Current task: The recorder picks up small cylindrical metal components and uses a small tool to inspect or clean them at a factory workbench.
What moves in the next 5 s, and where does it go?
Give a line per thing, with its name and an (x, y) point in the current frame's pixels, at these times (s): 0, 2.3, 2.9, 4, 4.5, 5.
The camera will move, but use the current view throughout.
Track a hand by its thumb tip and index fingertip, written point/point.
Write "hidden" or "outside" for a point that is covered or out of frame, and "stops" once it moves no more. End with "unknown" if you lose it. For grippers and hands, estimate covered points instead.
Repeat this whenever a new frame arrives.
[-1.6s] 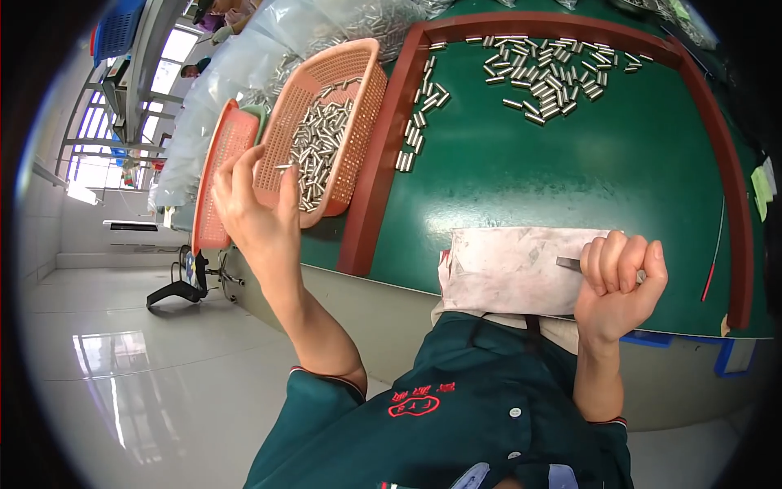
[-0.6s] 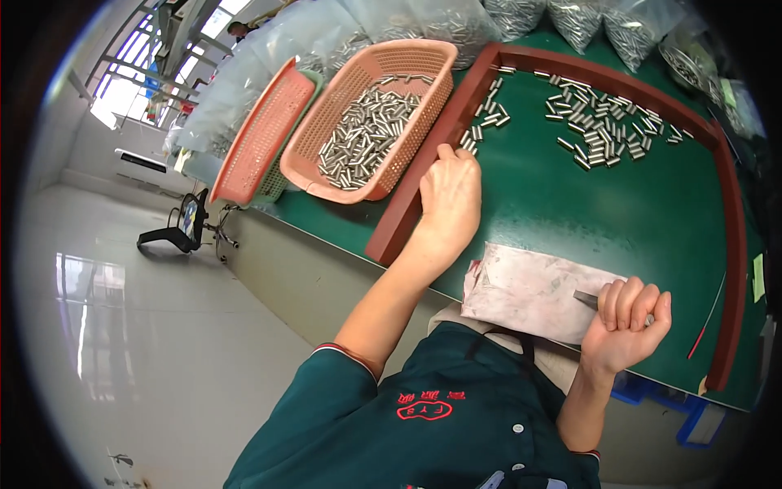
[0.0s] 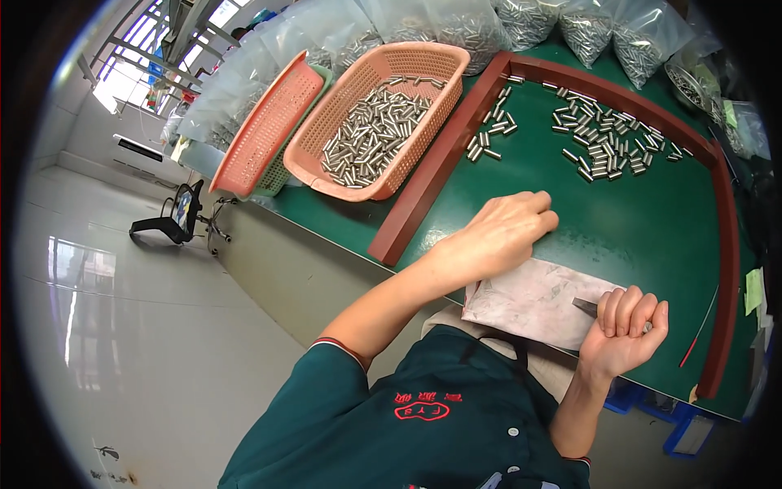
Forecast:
flat metal hand tool: (586, 307) (591, 302) hidden (595, 312) (582, 298) (574, 289)
small metal cylinder: hidden (550, 301) (550, 301) (517, 262) hidden hidden
left hand: (521, 234)/(541, 228) (537, 303)/(544, 293) (536, 305)/(542, 294) (515, 263)/(522, 247) (521, 291)/(520, 282) (522, 291)/(518, 285)

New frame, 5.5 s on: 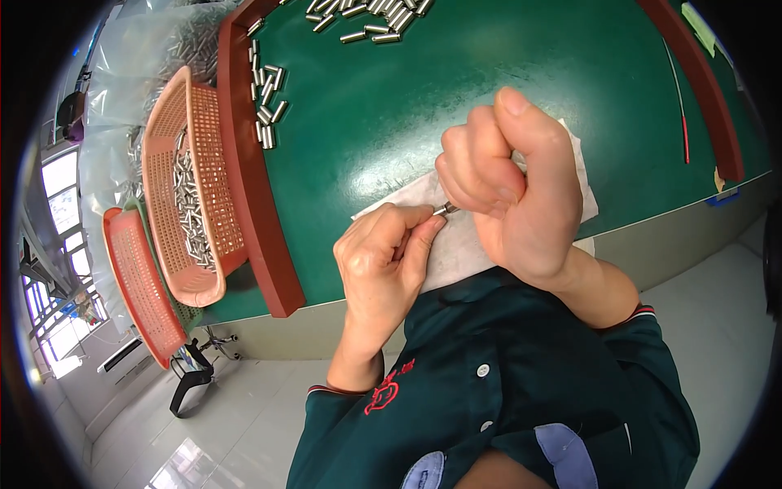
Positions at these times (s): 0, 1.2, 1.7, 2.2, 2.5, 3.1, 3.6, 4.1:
flat metal hand tool: (451, 207) (527, 201) (508, 194) (499, 196) (494, 193) (492, 202) (490, 209) (489, 201)
small metal cylinder: hidden (455, 166) (462, 194) (463, 195) (465, 196) hidden hidden hidden
left hand: (432, 220)/(420, 224) (429, 177)/(434, 157) (447, 206)/(439, 204) (449, 205)/(441, 203) (450, 207)/(442, 206) (454, 205)/(442, 208) (169, 262)/(165, 262) (258, 153)/(254, 156)
right hand: (503, 90)/(515, 188) (616, 107)/(604, 187) (586, 86)/(584, 172) (572, 81)/(576, 174) (566, 80)/(572, 175) (495, 131)/(507, 199) (541, 124)/(543, 197) (549, 118)/(554, 193)

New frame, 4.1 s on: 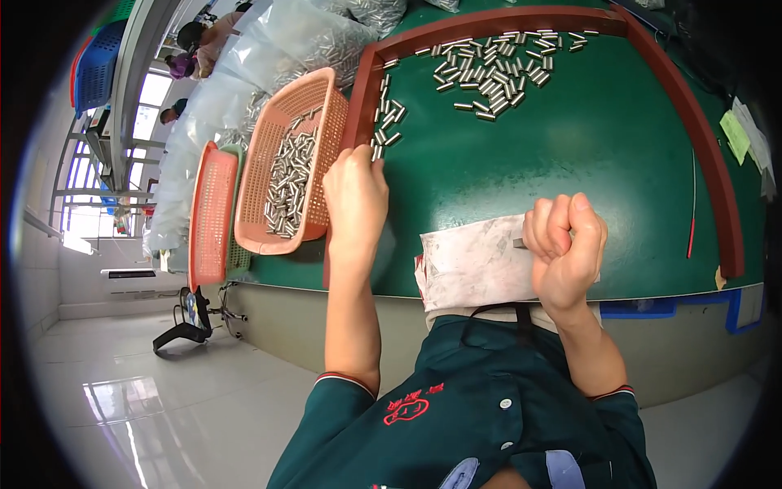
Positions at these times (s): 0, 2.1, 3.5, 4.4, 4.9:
flat metal hand tool: (519, 243) (525, 242) (524, 241) (528, 242) (537, 244)
left hand: (370, 162)/(366, 162) (433, 146)/(430, 139) (477, 252)/(477, 240) (493, 269)/(494, 256) (495, 261)/(492, 249)
right hand: (570, 197)/(564, 250) (585, 193)/(568, 249) (589, 186)/(577, 243) (594, 183)/(580, 239) (605, 186)/(588, 245)

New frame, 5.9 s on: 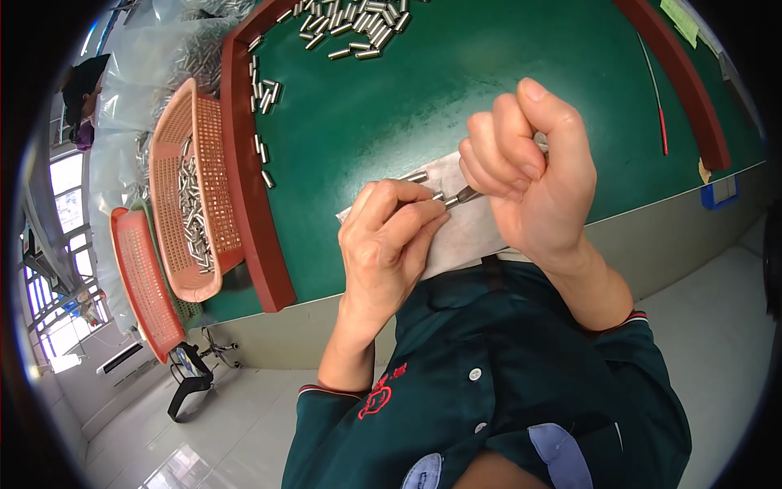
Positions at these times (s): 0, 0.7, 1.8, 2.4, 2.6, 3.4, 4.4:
flat metal hand tool: (467, 194) hidden hidden hidden (457, 185) (444, 183) (471, 192)
small metal cylinder: (450, 202) (453, 208) (410, 241) hidden hidden hidden hidden
small metal cylinder: (437, 196) (437, 196) (437, 196) (436, 195) (437, 195) (437, 195) (359, 216)
left hand: (434, 216)/(432, 207) (431, 226)/(433, 215) (411, 249)/(404, 229) (423, 204)/(415, 199) (424, 206)/(417, 202) (428, 207)/(420, 208) (355, 210)/(365, 198)
right hand: (525, 82)/(540, 168) (513, 98)/(524, 199) unknown

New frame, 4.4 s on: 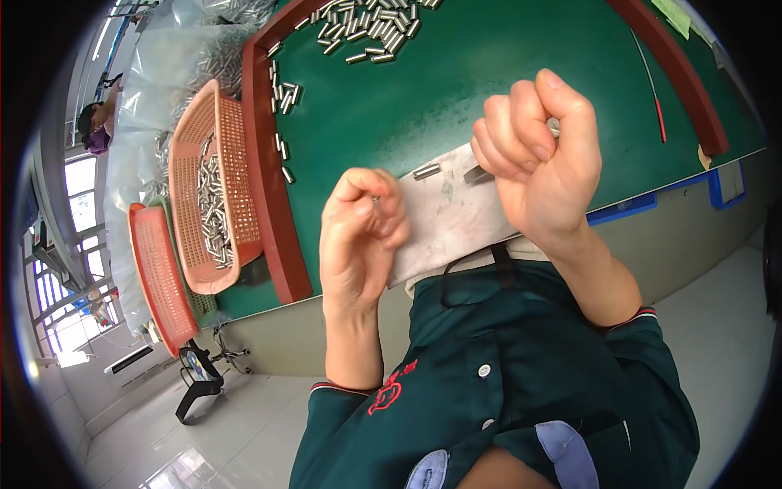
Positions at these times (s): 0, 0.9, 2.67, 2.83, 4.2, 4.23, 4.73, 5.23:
flat metal hand tool: (478, 176) (462, 167) (485, 173) (481, 177) (479, 169) (481, 167) (469, 165) (466, 165)
small metal cylinder: (426, 171) hidden (273, 219) (188, 242) hidden hidden hidden hidden
small metal cylinder: (287, 175) (287, 175) (287, 175) (287, 175) (437, 187) (441, 186) (458, 180) (458, 182)
right hand: (543, 76)/(550, 152) (509, 64)/(521, 137) (548, 102)/(552, 172) (553, 104)/(553, 175) (556, 84)/(557, 156) (558, 82)/(561, 155) (528, 66)/(541, 141) (523, 66)/(538, 141)

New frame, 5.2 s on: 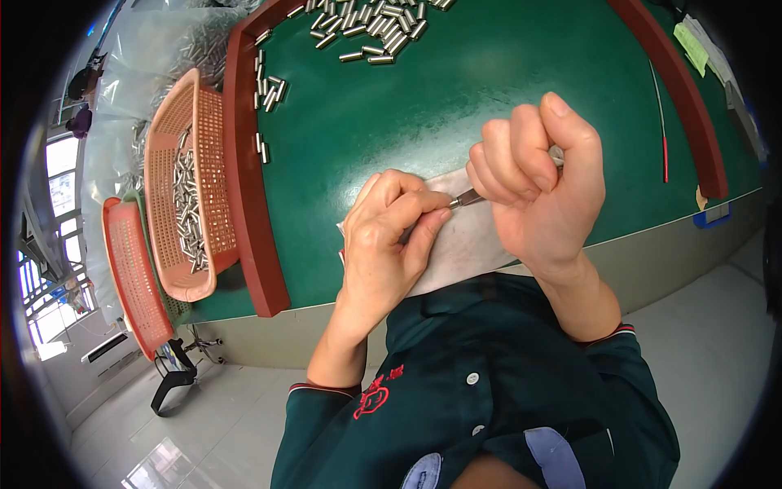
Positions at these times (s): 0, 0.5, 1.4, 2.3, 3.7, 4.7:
flat metal hand tool: (469, 198) (453, 189) hidden (504, 198) (478, 182) (499, 187)
small metal cylinder: (380, 59) (380, 59) (380, 59) (378, 62) (462, 191) (436, 177)
left hand: (440, 212)/(438, 203) (440, 221)/(437, 209) (417, 198)/(417, 178) (375, 77)/(365, 63) (450, 201)/(442, 196) (424, 187)/(420, 174)
right hand: (548, 95)/(550, 180) (533, 107)/(527, 198) (554, 145)/(544, 214) (566, 140)/(558, 207) (558, 87)/(559, 172) (577, 123)/(563, 202)

